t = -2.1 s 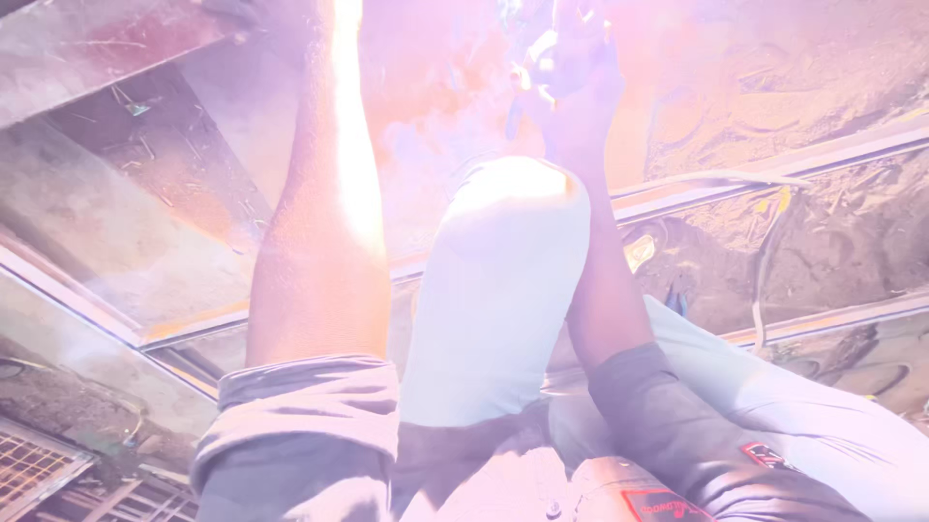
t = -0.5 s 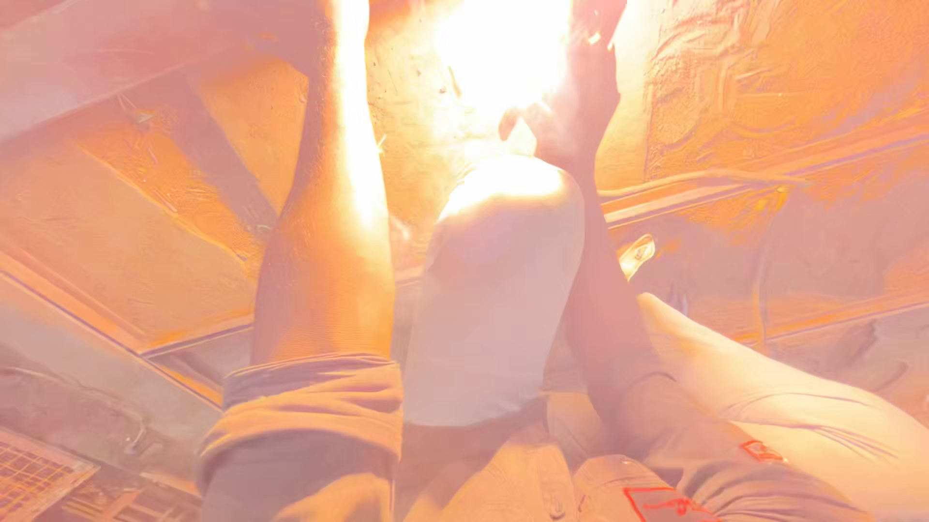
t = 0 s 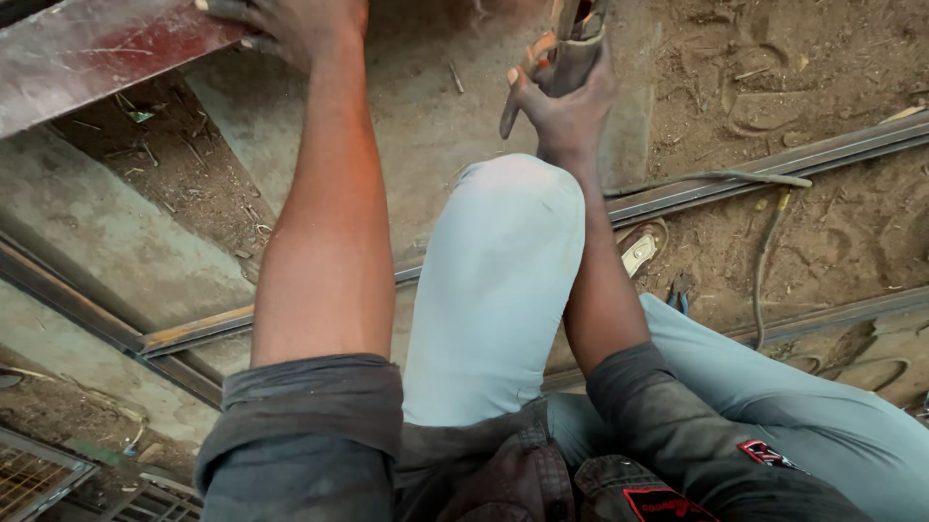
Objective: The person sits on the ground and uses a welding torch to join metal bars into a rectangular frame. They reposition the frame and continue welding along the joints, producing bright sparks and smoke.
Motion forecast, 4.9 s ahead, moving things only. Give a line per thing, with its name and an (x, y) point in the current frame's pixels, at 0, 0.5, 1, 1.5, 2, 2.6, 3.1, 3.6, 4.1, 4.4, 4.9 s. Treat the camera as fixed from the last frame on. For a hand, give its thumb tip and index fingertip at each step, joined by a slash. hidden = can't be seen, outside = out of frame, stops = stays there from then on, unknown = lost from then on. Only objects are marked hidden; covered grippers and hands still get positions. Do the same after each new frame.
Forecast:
welding electrode holder: (569, 61) (570, 56) (574, 45) (571, 39) (570, 46) (571, 29) (576, 31) (569, 23) (567, 18) (574, 20) (568, 10)
right hand: (516, 74)/(558, 30) (510, 66)/(557, 29) (517, 62)/(567, 17) (509, 53)/(552, 18) (521, 59)/(575, 22) (519, 36)/outside (520, 41)/(570, 2) (519, 26)/outside (516, 22)/outside (520, 21)/outside (514, 11)/outside

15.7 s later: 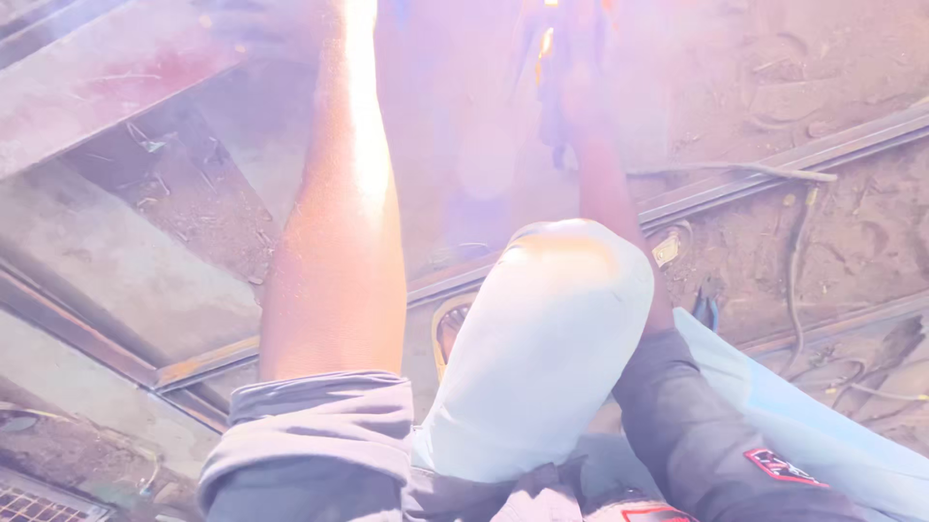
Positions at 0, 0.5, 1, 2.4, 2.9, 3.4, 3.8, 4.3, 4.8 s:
right hand: (591, 15)/(574, 9) outside/(564, 15) (588, 8)/(563, 11) (582, 13)/(557, 13) (593, 13)/(566, 13) (584, 6)/outside (581, 3)/outside outside/(570, 0) outside/(565, 3)

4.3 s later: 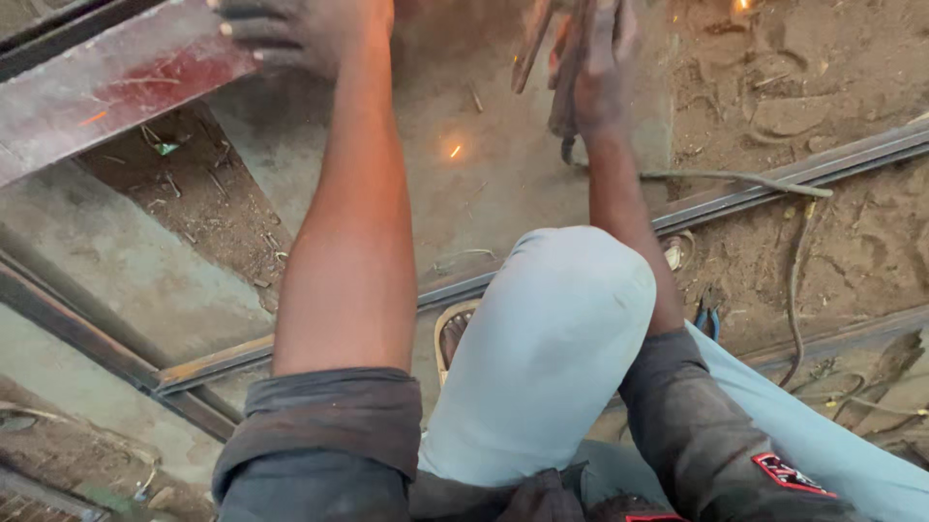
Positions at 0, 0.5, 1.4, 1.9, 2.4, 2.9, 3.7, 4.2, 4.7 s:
welding electrode holder: (569, 55) (569, 60) (566, 57) (563, 61) (565, 67) (565, 71) stops
right hand: (603, 3)/(581, 13) (595, 6)/(576, 15) (601, 4)/(583, 5) (595, 2)/(574, 16) (603, 17)/(579, 17) (598, 14)/(574, 22) (604, 22)/(576, 26) (601, 24)/(567, 29) (600, 29)/(580, 24)

